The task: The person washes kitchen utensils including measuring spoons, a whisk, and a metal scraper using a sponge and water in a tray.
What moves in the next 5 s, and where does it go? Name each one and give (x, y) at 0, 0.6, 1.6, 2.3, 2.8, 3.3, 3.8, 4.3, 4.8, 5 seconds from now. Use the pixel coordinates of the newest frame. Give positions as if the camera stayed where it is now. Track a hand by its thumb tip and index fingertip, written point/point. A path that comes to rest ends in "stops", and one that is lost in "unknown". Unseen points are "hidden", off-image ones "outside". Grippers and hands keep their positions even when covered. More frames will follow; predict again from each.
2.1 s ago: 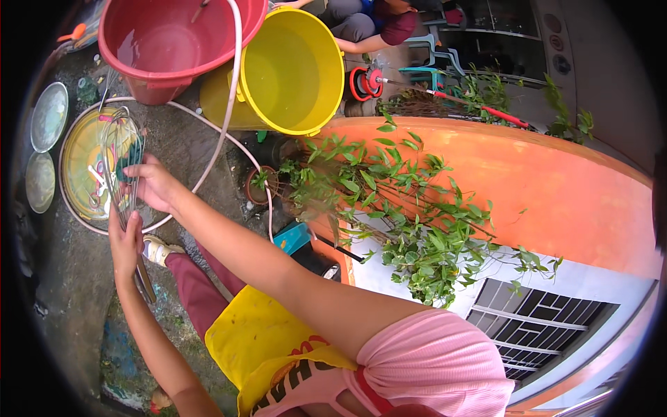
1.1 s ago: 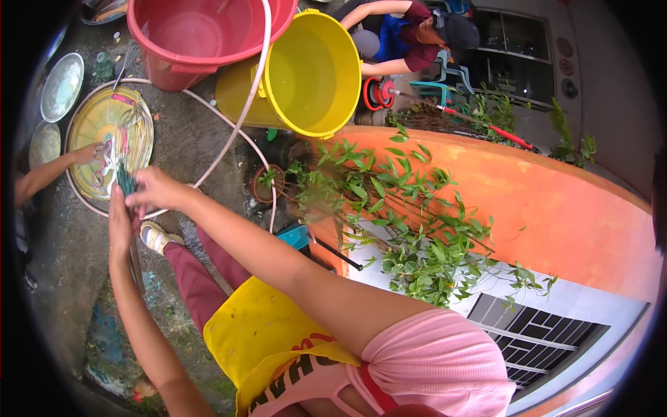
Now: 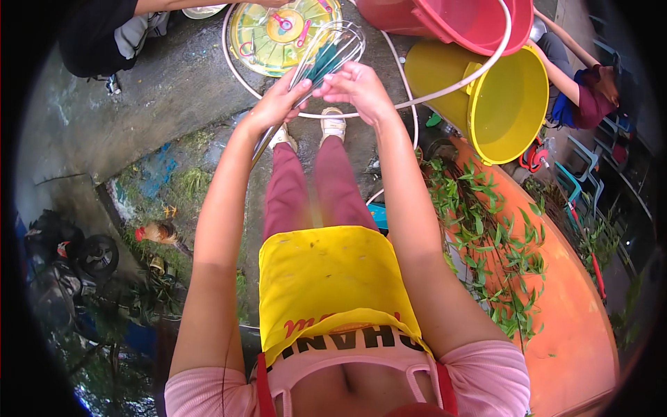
large metal whisk: (306, 75) (297, 80) (310, 94) (306, 106) (302, 104) (299, 99) (289, 105) (296, 103) (291, 106) (300, 104)
green scouring sponge: (325, 63) (376, 55) (363, 45) (331, 58) (330, 57) (334, 63) (297, 81) (305, 88) (326, 62) (340, 66)
left hand: (310, 80)/(311, 67) (285, 68)/(305, 73) (308, 80)/(321, 85) (305, 94)/(315, 97) (296, 91)/(306, 100) (310, 104)/(307, 103) (271, 74)/(299, 94) (297, 78)/(302, 109) (303, 110)/(304, 90) (303, 116)/(307, 97)
right hand: (329, 71)/(328, 73) (387, 62)/(389, 67) (358, 49)/(367, 43) (337, 56)/(344, 42) (344, 64)/(362, 41) (351, 56)/(355, 46) (300, 92)/(328, 62) (297, 112)/(312, 84) (340, 72)/(344, 62) (360, 72)/(364, 66)

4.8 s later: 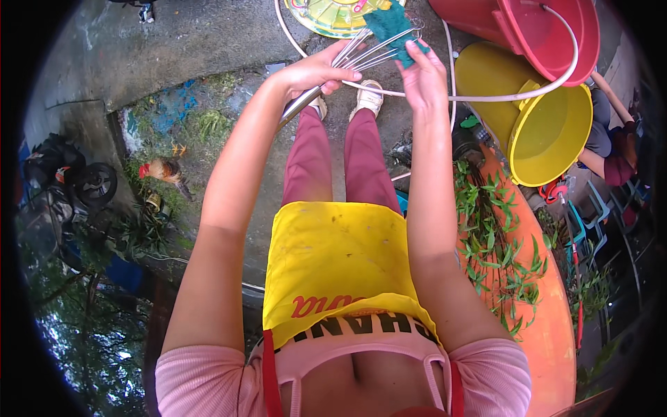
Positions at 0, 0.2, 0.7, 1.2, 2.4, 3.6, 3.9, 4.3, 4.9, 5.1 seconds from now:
large metal whisk: (347, 65) (357, 66) (352, 45) (370, 53) (370, 64) (375, 85) (367, 78) (356, 67) stops
green scouring sponge: (395, 31) (408, 39) (450, 63) (430, 34) (432, 37) (400, 86) (460, 69) (463, 89) (354, 63) (410, 27)
left hand: (361, 72)/(363, 52) (358, 79)/(365, 61) (350, 61)/(347, 44) (363, 66)/(363, 74) (359, 78)/(365, 82) (352, 104)/(349, 78) (343, 98)/(340, 72) (337, 88)/(331, 66) (333, 89)/(337, 70) (332, 91)/(338, 68)
right hand: (409, 45)/(413, 37) (428, 52)/(433, 47) (472, 72)/(475, 66) (437, 38)/(447, 31) (442, 39)/(463, 35) (400, 104)/(394, 92) (466, 87)/(475, 78) (481, 99)/(485, 79) (370, 63)/(365, 52) (415, 33)/(418, 27)

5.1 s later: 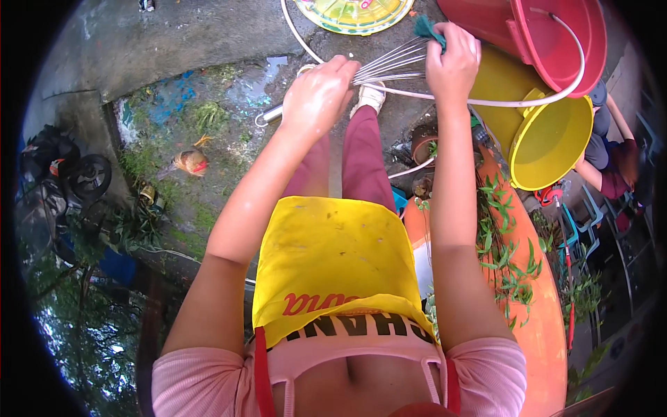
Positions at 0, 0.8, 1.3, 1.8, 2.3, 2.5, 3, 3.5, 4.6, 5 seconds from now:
large metal whisk: (375, 71) (390, 65) (380, 73) (378, 58) (396, 56) (412, 53) (401, 41) (395, 42) (335, 43) (340, 15)
green scouring sponge: (429, 31) (349, 83) (412, 39) (382, 61) (400, 57) (414, 60) (402, 58) (377, 53) (333, 117) (337, 73)
left hand: (347, 90)/(354, 68) (353, 98)/(343, 81) (365, 105)/(357, 100) (357, 72)/(368, 97) (373, 70)/(379, 100) (384, 70)/(387, 102) (378, 69)/(382, 93) (371, 72)/(377, 58) outside/(346, 8) outside
right hand: (433, 39)/(437, 33) (348, 89)/(345, 72) (416, 46)/(413, 25) (398, 71)/(395, 47) (399, 65)/(423, 49) (429, 41)/(407, 39) (414, 47)/(384, 49) (399, 51)/(399, 46) (328, 107)/(328, 110) (358, 44)/(327, 65)

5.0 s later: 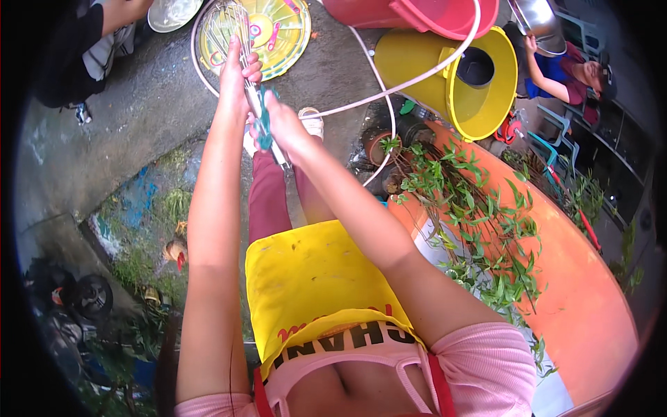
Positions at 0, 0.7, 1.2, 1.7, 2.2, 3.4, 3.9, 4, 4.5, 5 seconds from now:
large metal whisk: (246, 73) (248, 52) (264, 46) (271, 60) (303, 57) (315, 71) (317, 72) (309, 72) (322, 72) (332, 79)
green scouring sponge: (264, 123) (279, 125) (288, 111) (331, 49) (320, 46) (324, 97) (321, 98) (338, 84) (325, 103) (324, 103)
left hand: (235, 38)/(249, 45) (224, 42)/(269, 38) (260, 45)/(286, 30) (279, 74)/(280, 55) (305, 84)/(293, 56) (312, 101)/(317, 60) (309, 102)/(316, 59) (303, 106)/(308, 63) (312, 107)/(317, 64) (322, 119)/(324, 70)
right hand: (270, 91)/(253, 121) (290, 77)/(268, 110) (304, 76)/(292, 83) (338, 48)/(340, 36) (321, 53)/(324, 42) (322, 91)/(309, 84) (329, 93)/(314, 84) (346, 83)/(331, 73) (326, 103)/(313, 101) (337, 114)/(321, 102)

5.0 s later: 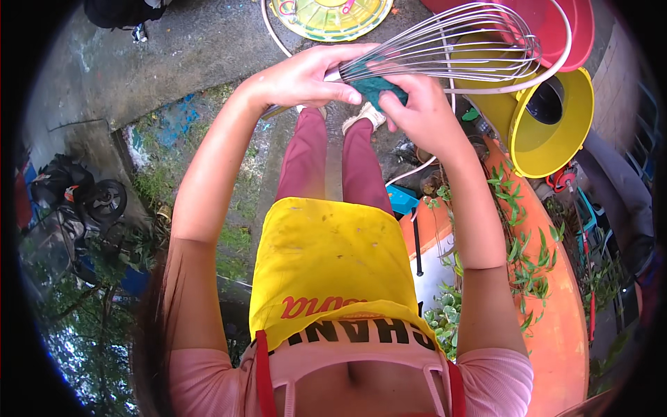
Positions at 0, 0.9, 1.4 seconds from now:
green scouring sponge: (373, 83) (393, 84) (366, 80)
right hand: (383, 99)/(370, 81) (397, 88)/(385, 55) (377, 89)/(362, 77)

